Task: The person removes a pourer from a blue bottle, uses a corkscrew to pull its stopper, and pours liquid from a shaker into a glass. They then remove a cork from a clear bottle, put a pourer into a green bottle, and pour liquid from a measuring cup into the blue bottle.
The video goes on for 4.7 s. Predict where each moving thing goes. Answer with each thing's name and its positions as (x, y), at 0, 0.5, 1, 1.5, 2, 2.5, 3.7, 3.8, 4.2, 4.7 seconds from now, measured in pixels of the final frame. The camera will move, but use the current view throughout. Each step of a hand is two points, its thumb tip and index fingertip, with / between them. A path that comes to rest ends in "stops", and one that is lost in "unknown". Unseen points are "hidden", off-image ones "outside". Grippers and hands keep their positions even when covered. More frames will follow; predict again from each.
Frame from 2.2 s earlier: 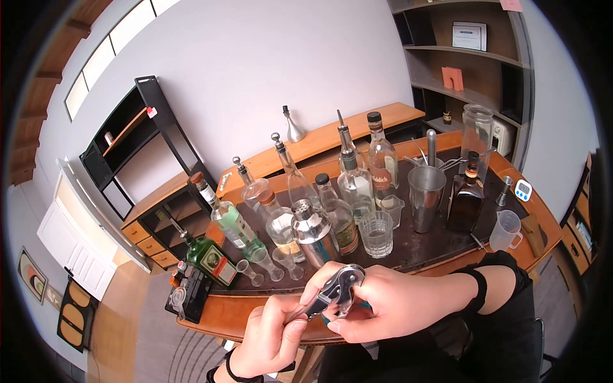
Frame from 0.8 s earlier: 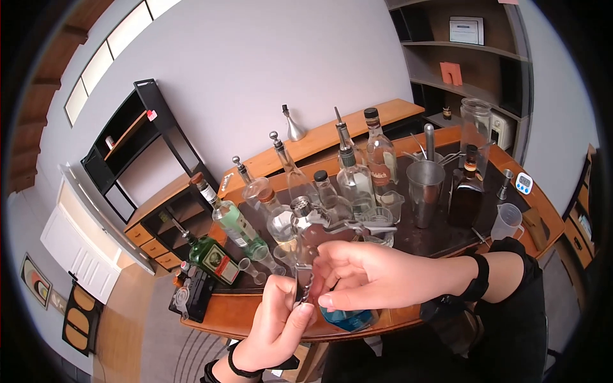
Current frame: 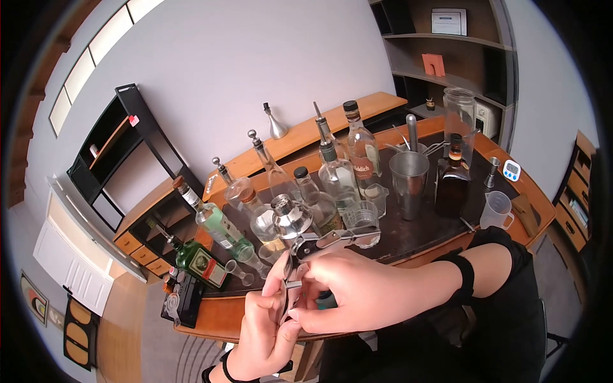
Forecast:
metal corkscrew: (300, 254) (294, 261) (301, 260) (301, 262) (284, 259) (295, 250) (283, 265) (279, 268) (296, 289) (303, 290)
left hand: (303, 326)/(281, 297) (298, 325)/(273, 285) (280, 313)/(274, 307) (266, 311)/(264, 298) (256, 307)/(252, 305) (273, 287)/(260, 277) (239, 305)/(239, 274) (239, 308)/(239, 282) (256, 308)/(254, 294) (268, 307)/(261, 290)
right hand: (295, 321)/(292, 297) (301, 325)/(302, 303) (298, 317)/(311, 296) (306, 317)/(302, 303) (319, 268)/(286, 230) (324, 249)/(298, 231) (351, 236)/(332, 225) (344, 243)/(322, 233) (316, 312)/(287, 295) (309, 306)/(300, 292)

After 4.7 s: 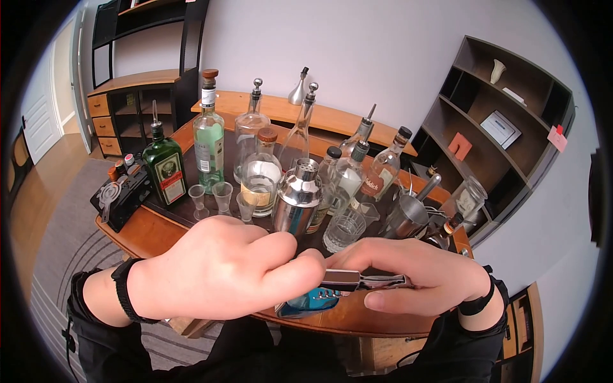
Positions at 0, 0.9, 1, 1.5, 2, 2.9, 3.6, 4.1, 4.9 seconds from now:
metal corkscrew: (356, 281) (342, 247) (339, 246) (334, 240) (333, 232) (373, 279) (347, 258) (340, 231) (330, 238)
left hand: (287, 280)/(303, 260) (258, 247)/(278, 230) (258, 245)/(278, 227) (283, 272)/(271, 210) (302, 289)/(310, 256) (319, 280)/(317, 252) (306, 283)/(302, 250) stops
right hand: (363, 301)/(340, 279) (355, 264)/(348, 249) (352, 262)/(346, 246) (348, 256)/(347, 243) (355, 250)/(359, 237) (379, 276)/(362, 259) (362, 258)/(354, 239) (370, 260)/(349, 249) (348, 262)/(341, 237)

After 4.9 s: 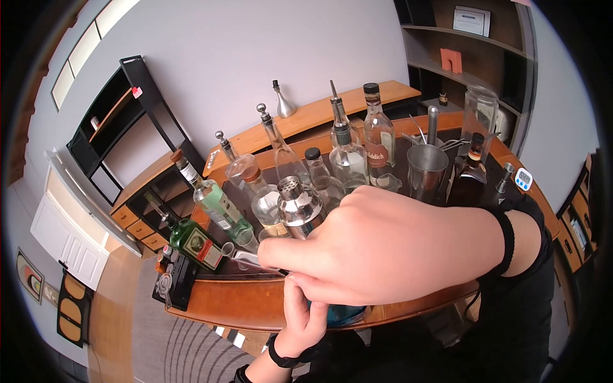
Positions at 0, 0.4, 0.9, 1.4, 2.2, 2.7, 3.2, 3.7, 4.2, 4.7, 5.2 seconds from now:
metal corkscrew: (273, 269) (269, 266) (309, 286) (267, 270) (283, 273) (301, 284) (308, 281) (311, 284) (289, 261) (321, 278) (288, 271)
blue glass bottle: (344, 313) (343, 307) (345, 301) (343, 304) (342, 313) (343, 310) (344, 300) stops
right hand: (305, 283)/(285, 263) (329, 276)/(301, 281) (332, 274)/(308, 263) (322, 279)/(290, 281) (312, 284)/(295, 260) (315, 268)/(302, 249) (339, 268)/(267, 289) (333, 289)/(288, 271) (337, 255)/(278, 264) (338, 274)/(297, 260) (323, 274)/(268, 275)

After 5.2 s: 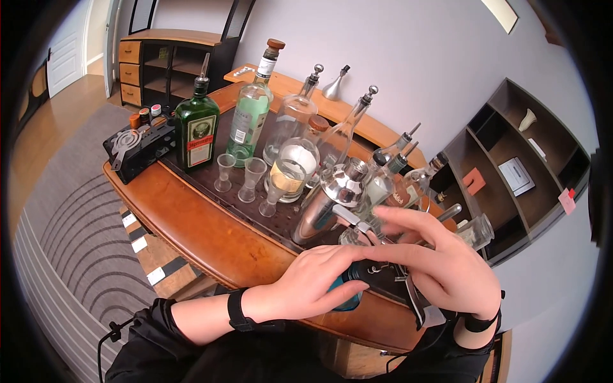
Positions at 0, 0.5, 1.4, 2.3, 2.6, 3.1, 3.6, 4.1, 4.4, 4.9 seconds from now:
metal corkscrew: (385, 251) (386, 247) (388, 268) (383, 269) (378, 260) (378, 274) (378, 269) (358, 267) (359, 261) (366, 258)
black bottle stopper: (368, 271) (368, 271) (368, 271) (368, 271) (368, 271) (368, 271) (368, 271) (368, 271) (356, 278) (355, 276)
right hand: (406, 270)/(374, 245) (398, 267)/(386, 249) (401, 276)/(372, 253) (395, 273)/(379, 248) (388, 267)/(366, 237) (400, 270)/(383, 248) (392, 269)/(375, 241) (359, 282)/(368, 264) (360, 272)/(374, 256) (362, 270)/(389, 257)

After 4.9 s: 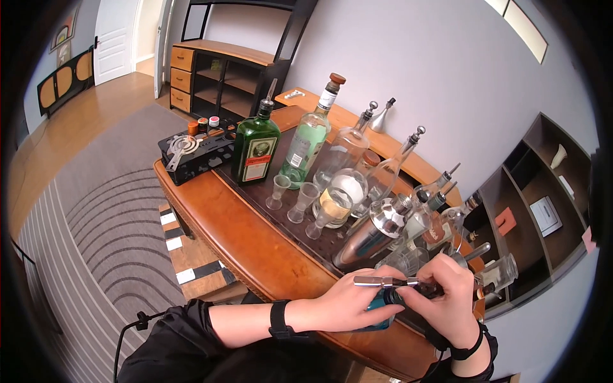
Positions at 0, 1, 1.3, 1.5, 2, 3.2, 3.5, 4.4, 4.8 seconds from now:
metal corkscrew: (404, 282) (400, 321) (377, 323) (381, 315) stops
blue glass bottle: (378, 309) (378, 308) (367, 307) (362, 304) (341, 301) (358, 285) (357, 286) (364, 291) (354, 285)
black bottle stopper: (394, 296) (395, 330) (373, 326) (381, 320) stops
left hand: (396, 310)/(401, 278) (360, 335)/(373, 275) (352, 336)/(354, 265) (348, 332)/(347, 263) (331, 326)/(320, 266) (347, 316)/(338, 253) (348, 296)/(334, 235) (359, 315)/(348, 243) (348, 310)/(341, 246)
right hand: (401, 290)/(425, 281) (410, 320)/(406, 329) (386, 318)/(384, 322) (397, 307)/(397, 305) (409, 301)/(411, 306) (419, 299)/(418, 299) (416, 301)/(415, 300) (434, 297)/(431, 296) (474, 336)/(486, 332)

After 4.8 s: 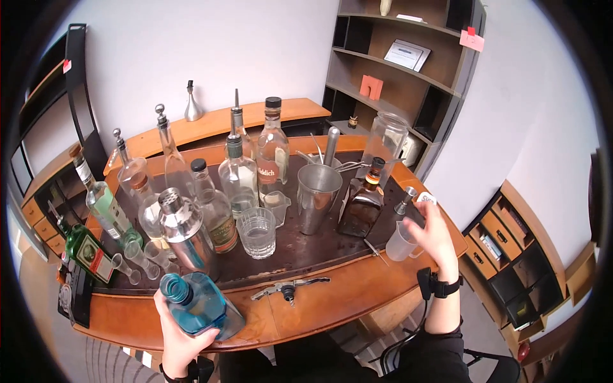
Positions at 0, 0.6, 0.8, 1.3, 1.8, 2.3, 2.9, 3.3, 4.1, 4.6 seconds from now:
blue glass bottle: (202, 305) (200, 304) (192, 308) (123, 309) stops
plastic measuring cup: (402, 241) (326, 249) (299, 245) (293, 251) stops
textured glass tumbler: (257, 233) (257, 233) (257, 233) (257, 233) (257, 234) (252, 234) (323, 237) (351, 246) (336, 251) (336, 251)
clear bottle with black cap and green-gold label: (215, 211) (215, 211) (215, 211) (215, 211) (215, 211) (215, 211) (215, 211) (215, 211) (215, 211) (216, 194)
left hand: (217, 331)/(165, 283) (218, 333)/(172, 283) (210, 336)/(162, 289) (125, 315)/(89, 292) (115, 352)/(78, 340) (201, 260)/(152, 221) (204, 238)/(158, 200) (205, 282)/(185, 249) (98, 341)/(104, 340) (117, 325)/(124, 333)
right hand: (407, 223)/(419, 206) (322, 257)/(325, 217) (289, 253)/(294, 218) (274, 250)/(277, 207) (253, 248)/(261, 205) (252, 248)/(260, 206) (322, 257)/(331, 198) (348, 259)/(360, 217) (340, 241)/(346, 206) (190, 185)/(205, 167)

